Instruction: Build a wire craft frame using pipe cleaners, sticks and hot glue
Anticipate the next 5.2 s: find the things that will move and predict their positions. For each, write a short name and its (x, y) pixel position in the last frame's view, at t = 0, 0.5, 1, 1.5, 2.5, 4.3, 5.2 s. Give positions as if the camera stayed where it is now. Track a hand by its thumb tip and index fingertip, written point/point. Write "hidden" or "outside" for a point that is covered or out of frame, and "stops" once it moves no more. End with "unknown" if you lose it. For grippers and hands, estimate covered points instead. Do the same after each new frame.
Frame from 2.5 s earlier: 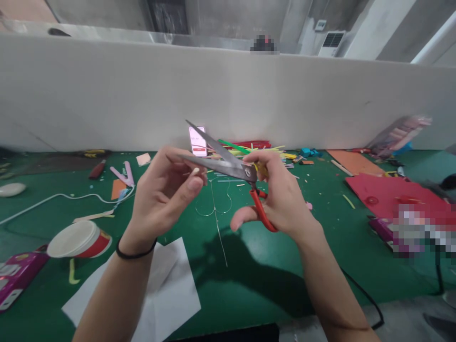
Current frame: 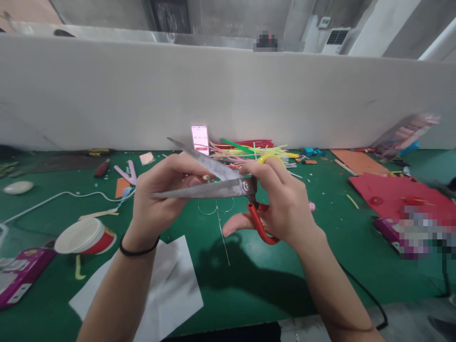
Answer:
scissors with red and yellow handles: (244, 187) (241, 187) (240, 186) (238, 188) (238, 189) (233, 187) (235, 182)
left hand: (201, 182)/(208, 177) (205, 183)/(209, 179) (208, 185)/(215, 183) (206, 182)/(209, 180) (204, 187)/(208, 184) (203, 182)/(208, 179) (203, 173)/(212, 173)
right hand: (218, 223)/(240, 173) (216, 221)/(238, 177) (217, 213)/(239, 174) (216, 213)/(238, 176) (216, 228)/(236, 172) (210, 214)/(233, 176) (222, 193)/(233, 174)

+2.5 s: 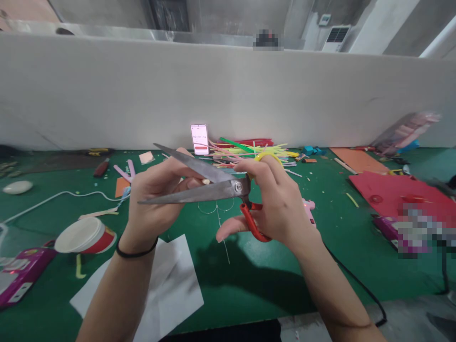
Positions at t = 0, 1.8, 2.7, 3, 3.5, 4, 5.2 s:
left hand: (203, 186)/(207, 184) (202, 181)/(206, 178) (201, 172)/(210, 172) (199, 175)/(206, 175) (215, 184)/(226, 187) (200, 173)/(210, 176) (202, 175)/(216, 177)
right hand: (215, 227)/(235, 171) (210, 213)/(232, 175) (221, 192)/(232, 173) (217, 199)/(233, 172) (213, 206)/(236, 183) (218, 216)/(241, 169) (217, 208)/(239, 171)

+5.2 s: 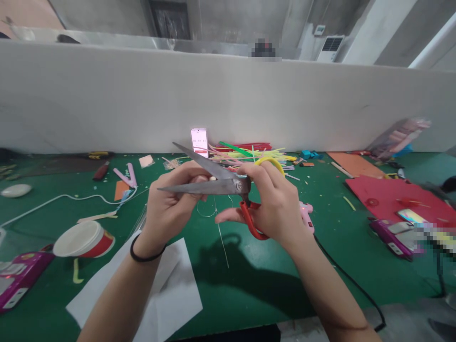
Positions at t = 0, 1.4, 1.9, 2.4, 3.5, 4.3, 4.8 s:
scissors with red and yellow handles: (237, 186) (234, 190) (232, 193) (241, 175) (244, 179) (247, 184) (247, 184)
thin wooden stick: hidden hidden (233, 183) (213, 175) (196, 183) (217, 247) (221, 232)
left hand: (203, 179)/(216, 180) (201, 178)/(189, 207) (201, 181)/(196, 204) (206, 174)/(211, 193) (181, 154)/(180, 186) (207, 213)/(207, 216) (205, 213)/(204, 209)
right hand: (217, 210)/(238, 174) (215, 228)/(232, 176) (212, 214)/(232, 185) (222, 188)/(239, 176) (245, 187)/(248, 183) (227, 262)/(226, 254) (227, 248)/(225, 240)

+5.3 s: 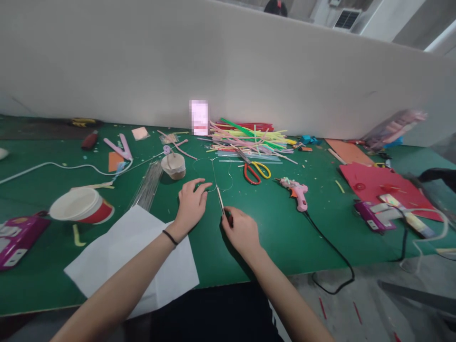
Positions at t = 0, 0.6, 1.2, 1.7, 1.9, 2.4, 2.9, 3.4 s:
left hand: (205, 192)/(211, 185) (216, 197)/(216, 185) stops
right hand: (226, 216)/(224, 210) (225, 214)/(223, 209) (229, 219)/(231, 223) (230, 220)/(232, 224) (230, 219)/(231, 225) (228, 220)/(230, 224) (239, 236)/(239, 237) (236, 238)/(238, 241)

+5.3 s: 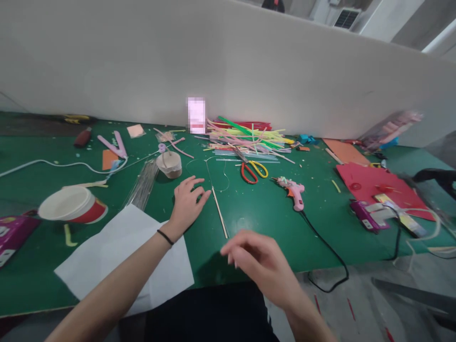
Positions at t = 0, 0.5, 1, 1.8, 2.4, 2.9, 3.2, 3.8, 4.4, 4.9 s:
thin wooden stick: (219, 212) (219, 212) (219, 212) (219, 222) (214, 222) (213, 222) (213, 222) (219, 209) stops
bunch of pink pipe cleaners: hidden hidden hidden hidden (236, 137) (239, 126) (236, 145) (254, 123) (234, 167) (236, 168)
left hand: (209, 192)/(206, 199) (208, 192)/(208, 197) (209, 194)/(213, 191) (212, 207)/(217, 212) (215, 211)/(215, 213) (215, 210)/(216, 211) (214, 208)/(215, 210) (208, 189)/(213, 182) (214, 195)/(212, 199) (213, 200)/(213, 199)

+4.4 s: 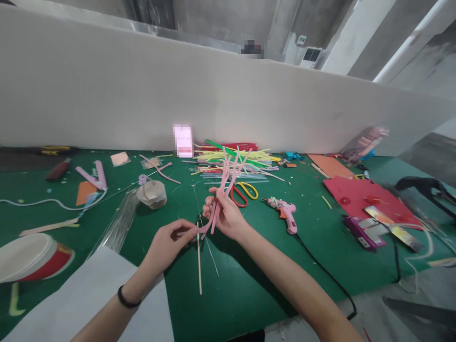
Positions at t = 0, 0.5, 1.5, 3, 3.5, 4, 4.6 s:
bunch of pink pipe cleaners: (222, 195) (224, 195) (215, 212) (210, 227) (218, 232) (199, 245) (199, 246)
left hand: (200, 230)/(199, 233) (200, 235)/(201, 232) (206, 235)/(203, 243) (212, 246)/(207, 252) (215, 254)/(213, 258) (196, 224)/(197, 236) (190, 219)/(192, 216)
right hand: (215, 190)/(211, 191) (220, 192)/(213, 188) (214, 198)/(206, 195) (217, 195)/(207, 198) (220, 194)/(211, 195) (203, 208)/(196, 215) (193, 225)/(193, 213)

